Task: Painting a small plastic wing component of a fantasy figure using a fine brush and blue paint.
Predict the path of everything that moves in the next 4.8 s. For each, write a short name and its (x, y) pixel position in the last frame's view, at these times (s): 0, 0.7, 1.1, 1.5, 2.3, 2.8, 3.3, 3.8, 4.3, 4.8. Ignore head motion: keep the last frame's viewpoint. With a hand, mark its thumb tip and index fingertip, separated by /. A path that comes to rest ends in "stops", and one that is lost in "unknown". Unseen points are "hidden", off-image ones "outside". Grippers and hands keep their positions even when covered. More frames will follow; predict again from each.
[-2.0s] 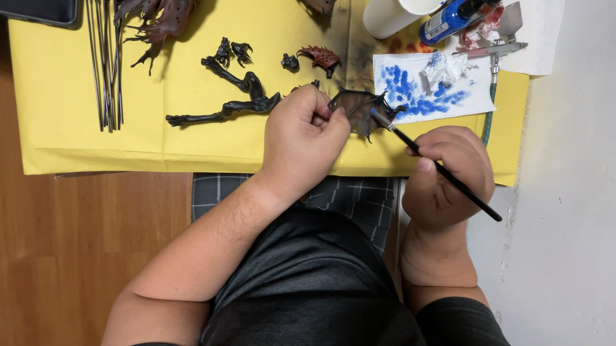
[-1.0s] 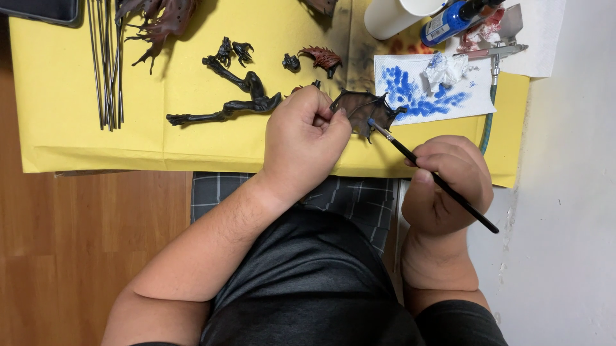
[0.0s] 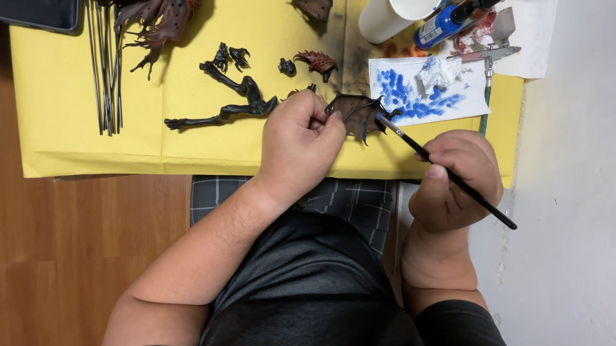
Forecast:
black-handled paintbrush: (446, 171) (414, 167) (428, 165) (419, 168) (410, 170) (414, 176) (410, 182) (426, 170) (498, 185) (486, 194)
right hand: (436, 162)/(431, 159) (407, 161)/(404, 156) (416, 159)/(413, 154) (401, 164)/(398, 159) (401, 163)/(396, 161) (402, 172)/(398, 165) (399, 173)/(393, 172) (414, 161)/(409, 159) (495, 182)/(491, 175) (482, 183)/(471, 178)

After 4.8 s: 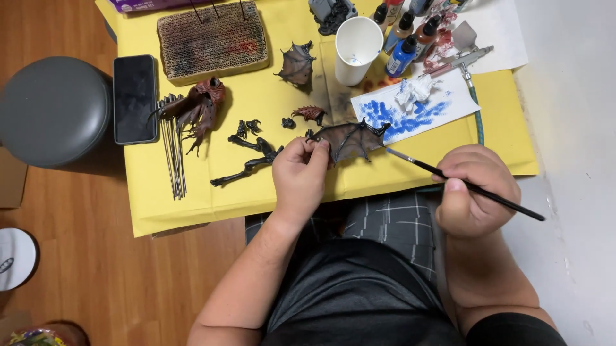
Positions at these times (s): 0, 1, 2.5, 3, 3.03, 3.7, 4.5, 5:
brown plastic bat-like wing: (350, 140) (351, 146) (371, 142) (365, 135) (364, 136) (360, 148) (364, 151) (363, 153)
black-handled paintbrush: (464, 183) (420, 169) (471, 147) (478, 171) (477, 171) (411, 161) (416, 145) (395, 17)
left hand: (323, 144)/(318, 167) (327, 150)/(325, 165) (345, 144)/(346, 148) (348, 156)/(343, 159) (348, 156)/(343, 159) (343, 163)/(346, 160) (351, 163)/(345, 170) (344, 169)/(337, 174)
right hand: (456, 174)/(448, 172) (409, 160)/(405, 162) (471, 143)/(468, 145) (466, 167)/(468, 162) (463, 166)/(462, 161) (391, 156)/(392, 158) (397, 140)/(395, 142) (391, 13)/(390, 16)

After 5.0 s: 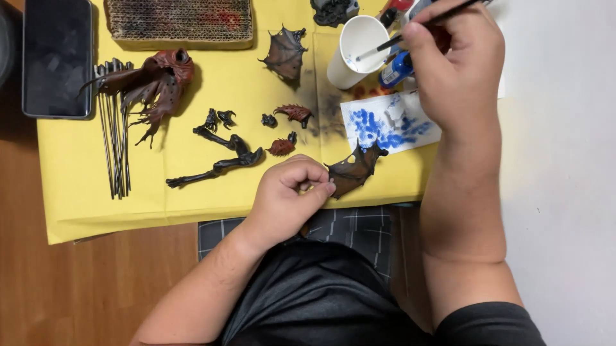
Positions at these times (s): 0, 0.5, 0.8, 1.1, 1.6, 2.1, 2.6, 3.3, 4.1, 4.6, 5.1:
black-handled paintbrush: (416, 30) (383, 33) (480, 39) (413, 99) (469, 115) (420, 170) (433, 178) (415, 190) (444, 193) stops
left hand: (331, 185)/(324, 191) (331, 185)/(323, 189) (332, 189)/(324, 194) (333, 192)/(331, 194) (330, 184)/(322, 188) (332, 188)/(327, 192) (331, 184)/(323, 188) (330, 182)/(323, 189) (328, 180)/(322, 185) (327, 178)/(320, 180) (324, 176)/(319, 178)
right hand: (412, 25)/(410, 27) (364, 42)/(369, 41) (455, 34)/(457, 43) (404, 97)/(404, 101) (456, 104)/(449, 111) (407, 165)/(398, 165) (424, 173)/(412, 168) (407, 183)/(395, 182) (428, 182)/(416, 184) (421, 187)/(410, 181) (428, 186)/(413, 182)

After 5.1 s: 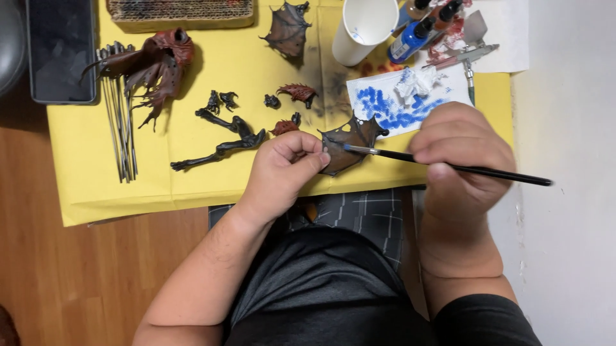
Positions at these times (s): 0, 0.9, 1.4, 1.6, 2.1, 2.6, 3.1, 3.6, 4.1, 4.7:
brown plastic bat-like wing: (347, 145) (347, 143) (351, 146) (350, 146) (350, 146) (349, 144) (349, 143) (350, 142) (349, 140) (357, 153)
black-handled paintbrush: (448, 165) (464, 162) (459, 140) (461, 145) (470, 157) (472, 165) (478, 144) (474, 160) (481, 154) (468, 154)
left hand: (327, 156)/(321, 157) (325, 154)/(318, 156) (326, 159)/(319, 162) (327, 159)/(318, 162) (325, 159)/(317, 162) (325, 156)/(319, 159) (325, 158)/(319, 158) (324, 157)/(321, 156) (325, 156)/(320, 157) (330, 165)/(323, 170)
right hand: (432, 160)/(418, 158) (451, 154)/(440, 156) (448, 133)/(437, 130) (450, 138)/(438, 135) (456, 145)/(444, 147) (457, 154)/(445, 157) (468, 136)/(456, 134) (463, 149)/(451, 150) (475, 148)/(463, 144) (460, 146)/(449, 143)

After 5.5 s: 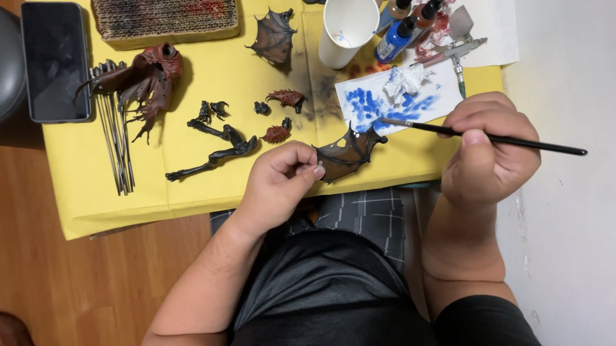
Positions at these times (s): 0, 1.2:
brown plastic bat-like wing: (346, 155) (320, 114)
black-handled paintbrush: (482, 136) (413, 202)
left hand: (320, 168)/(311, 175) (323, 142)/(313, 145)
right hand: (470, 130)/(459, 128) (408, 200)/(402, 187)

